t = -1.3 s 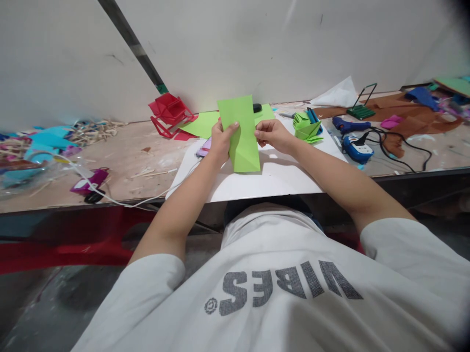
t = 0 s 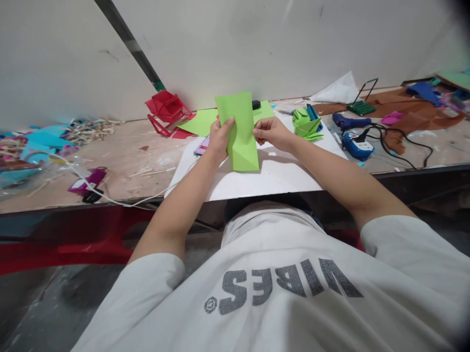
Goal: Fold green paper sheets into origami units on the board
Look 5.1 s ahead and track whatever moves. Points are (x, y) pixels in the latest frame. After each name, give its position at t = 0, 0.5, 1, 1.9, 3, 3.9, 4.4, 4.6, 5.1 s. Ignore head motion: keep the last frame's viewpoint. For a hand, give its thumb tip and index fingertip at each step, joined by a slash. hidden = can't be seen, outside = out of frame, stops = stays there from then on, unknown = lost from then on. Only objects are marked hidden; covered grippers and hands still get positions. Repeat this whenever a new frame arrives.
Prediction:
folded green paper sheet: (239, 131) (246, 126) (250, 126) (243, 132) (245, 132) (248, 114) (253, 123) (253, 129) (255, 136)
left hand: (236, 115)/(238, 118) (241, 124)/(235, 120) (239, 128)/(236, 125) (231, 114)/(228, 114) (237, 116)/(237, 115) (236, 115)/(222, 104) (244, 124)/(234, 123) (247, 125)/(237, 114) (248, 132)/(244, 127)
right hand: (250, 131)/(257, 135) (252, 125)/(263, 126) (256, 125)/(267, 123) (250, 132)/(259, 131) (248, 122)/(259, 127) (260, 115)/(262, 115) (268, 112)/(264, 119) (266, 115)/(260, 120) (266, 119)/(259, 124)

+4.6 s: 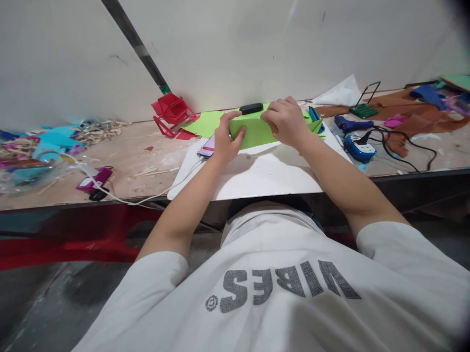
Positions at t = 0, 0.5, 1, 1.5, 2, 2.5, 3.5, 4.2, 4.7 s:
folded green paper sheet: (255, 131) (257, 138) (259, 143) (259, 142) (258, 138) (258, 134) (256, 130) stops
left hand: (249, 127)/(239, 117) (250, 134)/(246, 128) (249, 136)/(249, 135) (252, 136)/(248, 133) (250, 133)/(249, 134) (249, 131)/(247, 132) (243, 126)/(239, 122) unknown
right hand: (268, 117)/(262, 123) (268, 121)/(261, 126) (267, 130)/(262, 130) (264, 134)/(262, 131) (268, 126)/(263, 131) (269, 128)/(265, 131) (263, 120)/(259, 121) stops

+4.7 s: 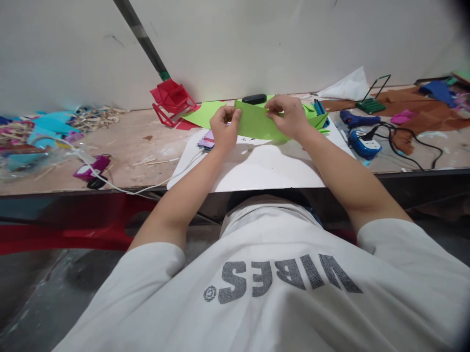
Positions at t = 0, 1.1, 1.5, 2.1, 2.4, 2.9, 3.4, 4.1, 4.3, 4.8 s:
folded green paper sheet: (260, 121) (258, 126) (258, 126) (266, 119) (271, 114) (266, 127) (275, 130) (264, 75) (268, 78) (269, 84)
left hand: (238, 109)/(237, 114) (247, 112)/(239, 117) (244, 112)/(242, 111) (255, 117)/(247, 124) (254, 116)/(248, 124) (254, 115)/(247, 114) (262, 142)/(253, 146) (257, 118)/(251, 131) (263, 118)/(255, 132) (262, 123)/(257, 131)
right hand: (265, 113)/(263, 112) (252, 108)/(249, 112) (250, 107)/(250, 113) (265, 98)/(261, 105) (274, 89)/(270, 98) (257, 104)/(256, 111) (255, 107)/(257, 117) (241, 107)/(251, 131) (244, 106)/(257, 128) (261, 90)/(257, 112)

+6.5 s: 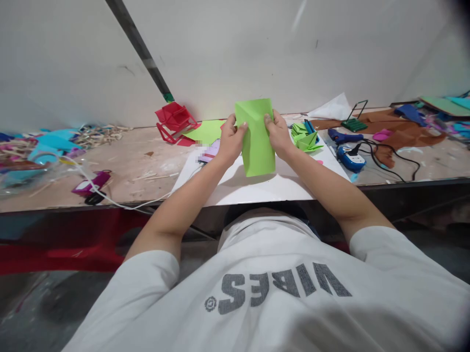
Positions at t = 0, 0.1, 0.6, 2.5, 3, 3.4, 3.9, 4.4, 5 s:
folded green paper sheet: (256, 137) (258, 135) (264, 138) (266, 147) (267, 147) (267, 147) (263, 142) (261, 134) (264, 136)
left hand: (251, 117)/(248, 118) (254, 113)/(250, 115) (265, 118)/(258, 115) unknown
right hand: (260, 104)/(257, 110) (259, 102)/(260, 111) (263, 111)/(267, 115) (266, 125)/(267, 126) (265, 123)/(266, 126) (266, 123)/(266, 125) (260, 108)/(268, 118) (264, 105)/(272, 117) (266, 104)/(272, 117)

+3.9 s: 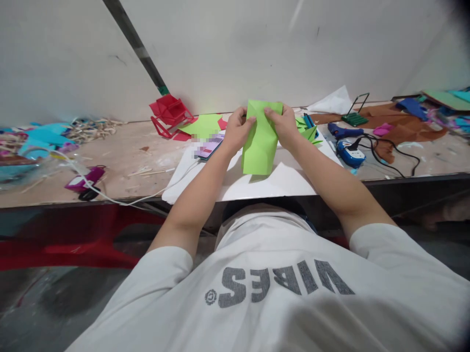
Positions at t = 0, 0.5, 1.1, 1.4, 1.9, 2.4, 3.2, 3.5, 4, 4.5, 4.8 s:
folded green paper sheet: (261, 137) (259, 128) (262, 130) (262, 131) (263, 131) (265, 130) (269, 125) (268, 124) (267, 123) (261, 116) (256, 112)
left hand: (257, 112)/(255, 114) (251, 107)/(250, 118) (255, 111)/(254, 121) (255, 112)/(253, 123) (252, 110)/(250, 125) (253, 110)/(249, 128) (262, 117)/(262, 120) (259, 117)/(258, 120) (259, 117)/(257, 119) (252, 115)/(250, 115) (248, 111)/(246, 111)
right hand: (258, 101)/(266, 111) (262, 97)/(270, 111) (264, 96)/(270, 110) (265, 97)/(270, 110) (268, 92)/(272, 111) (295, 91)/(284, 110) (293, 90)/(284, 112) (287, 90)/(282, 112) (290, 83)/(281, 101) (278, 93)/(278, 111) (274, 99)/(274, 115)

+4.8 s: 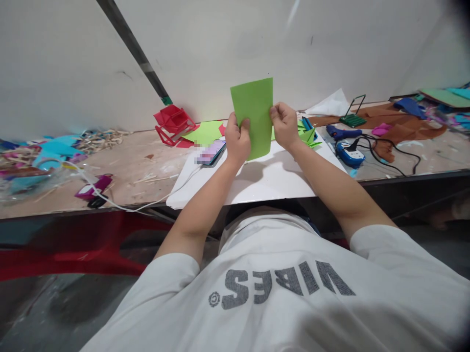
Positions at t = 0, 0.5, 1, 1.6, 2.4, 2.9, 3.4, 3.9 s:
folded green paper sheet: (255, 117) (243, 111) (231, 109) (238, 113) (261, 140) (253, 137) (243, 126) (259, 122)
left hand: (246, 117)/(245, 117) (233, 111)/(233, 111) (215, 107)/(220, 105) (225, 106)/(227, 110) (260, 122)/(259, 122) (251, 120)/(241, 122) (221, 116)/(220, 122) (246, 120)/(239, 128)
right hand: (271, 104)/(272, 119) (259, 113)/(267, 125) (250, 124)/(262, 132) (246, 131)/(251, 131) (255, 126)/(257, 131) (255, 128)/(266, 132) (273, 112)/(277, 120) (254, 114)/(262, 120)

